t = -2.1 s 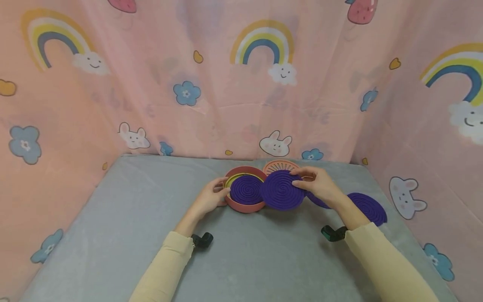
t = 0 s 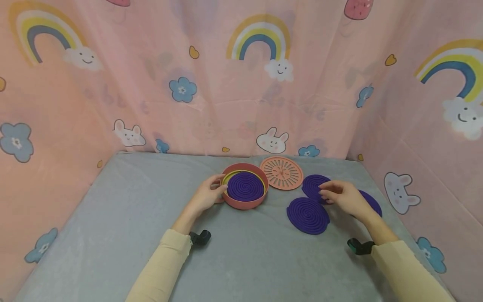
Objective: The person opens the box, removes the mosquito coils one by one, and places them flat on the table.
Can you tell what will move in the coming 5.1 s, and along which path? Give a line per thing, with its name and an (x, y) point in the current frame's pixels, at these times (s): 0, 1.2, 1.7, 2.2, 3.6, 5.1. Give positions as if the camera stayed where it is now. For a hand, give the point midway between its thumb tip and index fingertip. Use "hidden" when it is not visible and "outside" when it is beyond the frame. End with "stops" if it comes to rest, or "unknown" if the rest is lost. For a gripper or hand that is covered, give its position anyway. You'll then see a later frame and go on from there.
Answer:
right hand: (325, 189) (280, 177) (271, 180) stops

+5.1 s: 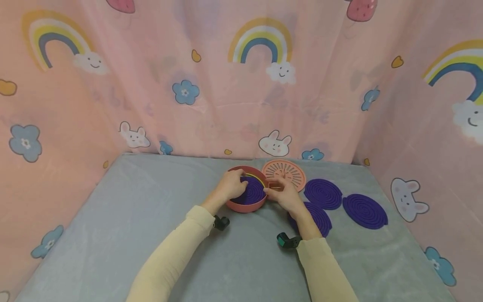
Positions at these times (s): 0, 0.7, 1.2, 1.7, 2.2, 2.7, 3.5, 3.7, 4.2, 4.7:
purple mosquito coil: (248, 190) (247, 189) (246, 188) (246, 187) (244, 183) (225, 175) (178, 171) (168, 172) (157, 183) (156, 184)
left hand: (254, 177) (254, 178) (254, 178) (255, 178) (251, 173) (232, 164) (182, 161) (171, 164) (159, 174) (155, 177)

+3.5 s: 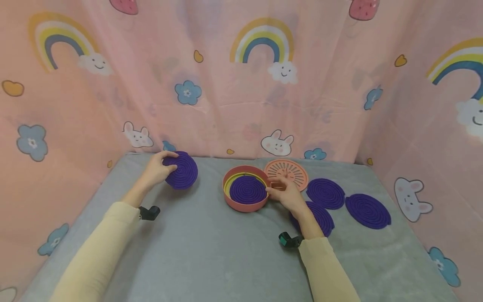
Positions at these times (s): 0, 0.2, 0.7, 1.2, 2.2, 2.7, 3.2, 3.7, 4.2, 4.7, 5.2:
purple mosquito coil: (180, 170) (171, 172) (160, 182) stops
left hand: (184, 161) (174, 163) (162, 174) (158, 176) (180, 166) (205, 166) (229, 168) (249, 172) (257, 172) stops

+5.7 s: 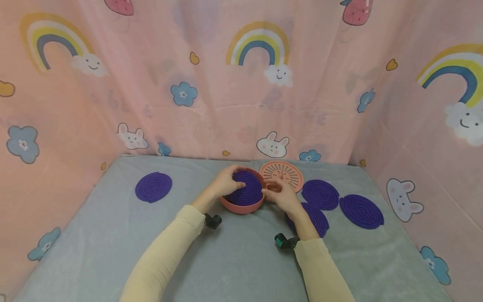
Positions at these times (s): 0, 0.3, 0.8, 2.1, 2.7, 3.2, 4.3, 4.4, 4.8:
purple mosquito coil: (244, 188) (244, 187) (243, 181) (191, 171) (190, 184) stops
left hand: (253, 176) (254, 180) (250, 170) (197, 161) (196, 174) (195, 176) (210, 164) (214, 164) (230, 168)

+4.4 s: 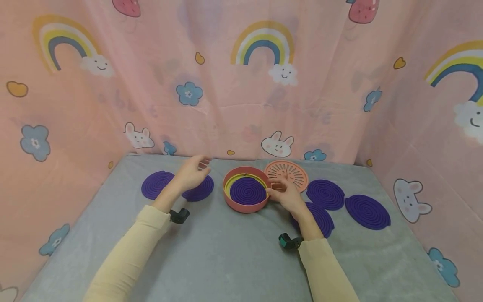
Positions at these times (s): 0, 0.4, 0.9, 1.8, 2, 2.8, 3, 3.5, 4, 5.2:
purple mosquito coil: (248, 191) (248, 191) (248, 191) (248, 191) (248, 191) (248, 188) (248, 187) (245, 183) (233, 178) (190, 187)
left hand: (219, 163) (235, 168) (252, 173) (256, 176) (256, 175) (259, 179) (259, 181) (254, 176) (241, 170) (198, 178)

